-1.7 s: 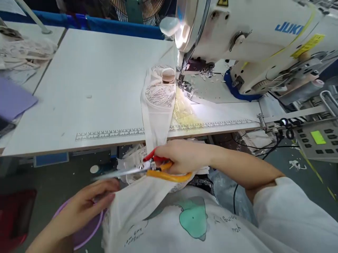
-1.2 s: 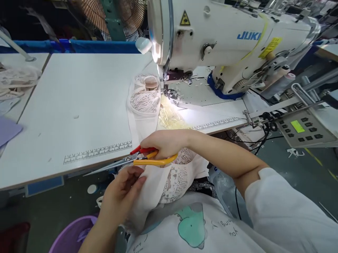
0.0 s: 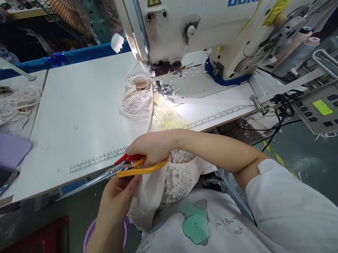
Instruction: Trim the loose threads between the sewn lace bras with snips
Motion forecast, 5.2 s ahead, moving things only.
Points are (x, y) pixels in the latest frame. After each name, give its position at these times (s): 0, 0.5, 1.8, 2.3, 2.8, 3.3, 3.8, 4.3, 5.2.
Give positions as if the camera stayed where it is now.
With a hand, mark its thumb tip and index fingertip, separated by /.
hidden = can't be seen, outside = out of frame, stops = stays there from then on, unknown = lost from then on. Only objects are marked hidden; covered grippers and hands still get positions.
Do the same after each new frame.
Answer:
red and orange scissors: (123, 169) (169, 177) (157, 185) (196, 173) (231, 161) (187, 190) (187, 190) (189, 182) (205, 178)
cream lace bra: (145, 197) (133, 203) hidden hidden (174, 185) (171, 210) (171, 204) (176, 205) (173, 201)
left hand: (141, 172)/(139, 167) (129, 175)/(128, 179) unknown
right hand: (143, 166)/(142, 160) (166, 202)/(173, 189) (165, 202)/(167, 191) unknown

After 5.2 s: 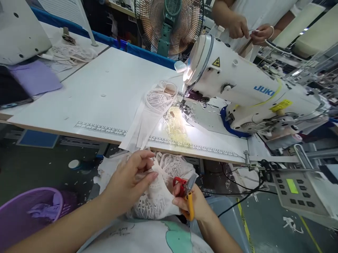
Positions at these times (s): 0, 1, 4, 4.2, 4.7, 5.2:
red and orange scissors: (186, 193) (188, 199) (202, 199) (190, 200) (195, 138) (177, 128)
cream lace bra: (153, 197) (153, 199) (133, 175) (138, 171) (149, 171) (139, 171)
right hand: (173, 202)/(177, 196) (173, 202)/(178, 198) (189, 194)/(192, 199) (179, 206)/(184, 206) (177, 145)/(180, 139) (159, 132)/(166, 131)

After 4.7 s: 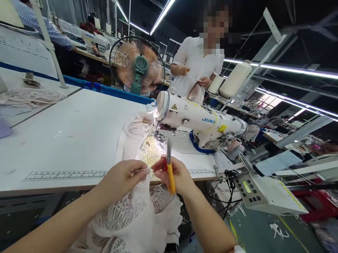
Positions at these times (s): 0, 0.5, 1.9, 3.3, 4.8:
red and orange scissors: (170, 166) (154, 160) (156, 180) (126, 170) (183, 176)
cream lace bra: (129, 211) (118, 216) (108, 205) (83, 193) (112, 176)
left hand: (150, 170)/(143, 179) (140, 170)/(138, 177) (135, 164)/(131, 167) (97, 144)/(92, 147) unknown
right hand: (155, 176)/(157, 170) (137, 168)/(144, 165) (143, 190)/(158, 188) (111, 179)/(122, 171) (172, 171)/(174, 170)

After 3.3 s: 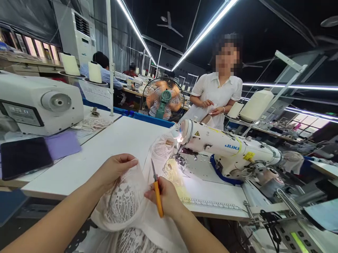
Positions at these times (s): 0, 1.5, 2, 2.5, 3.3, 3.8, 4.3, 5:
red and orange scissors: (157, 188) (211, 206) (224, 237) (204, 246) (207, 232) outside outside (211, 243)
cream lace bra: (127, 204) (149, 192) (178, 250) outside outside outside (177, 252) (188, 241)
right hand: (146, 195)/(154, 189) (199, 197)/(201, 197) (204, 234)/(203, 226) (195, 249)/(197, 238) (203, 239)/(204, 231) outside outside outside/(211, 252)

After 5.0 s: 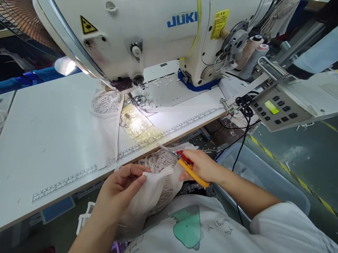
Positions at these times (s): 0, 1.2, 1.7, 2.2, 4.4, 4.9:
red and orange scissors: (183, 162) (155, 195) hidden (328, 179) (127, 212) (107, 249)
cream lace bra: (145, 193) (132, 250) hidden outside hidden hidden
cream lace bra: (107, 110) (107, 110) (107, 110) (107, 110) (113, 206) (114, 200)
left hand: (149, 175)/(143, 179) (133, 208)/(138, 195) unknown
right hand: (174, 184)/(184, 168) (161, 195)/(165, 199) unknown

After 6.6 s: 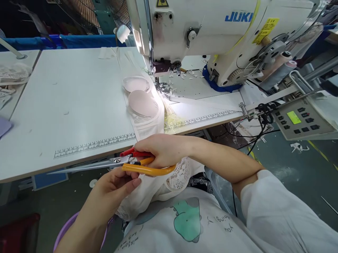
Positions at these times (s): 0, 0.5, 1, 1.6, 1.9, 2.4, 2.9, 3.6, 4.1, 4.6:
red and orange scissors: (127, 162) (115, 170) (111, 174) (177, 187) (170, 190) (182, 179) (195, 171) (210, 156) (176, 183) (200, 185)
cream lace bra: (145, 190) (140, 197) (141, 197) (140, 197) (138, 202) (137, 207) (172, 192) (163, 193) (162, 202) (161, 206)
left hand: (139, 178)/(138, 174) (136, 182)/(136, 176) (135, 182)/(135, 178) (138, 185)/(139, 180) (137, 187)/(136, 196) (137, 195)/(141, 200) (175, 182)/(170, 175) (149, 193)/(152, 199) unknown
right hand: (141, 172)/(149, 160) (131, 177)/(141, 164) (135, 178)/(138, 168) (176, 214)/(188, 191) (167, 216)/(183, 193) (165, 198)/(178, 184) (175, 186)/(182, 176) (195, 162)/(198, 157) (176, 190)/(176, 184) (186, 191)/(191, 190)

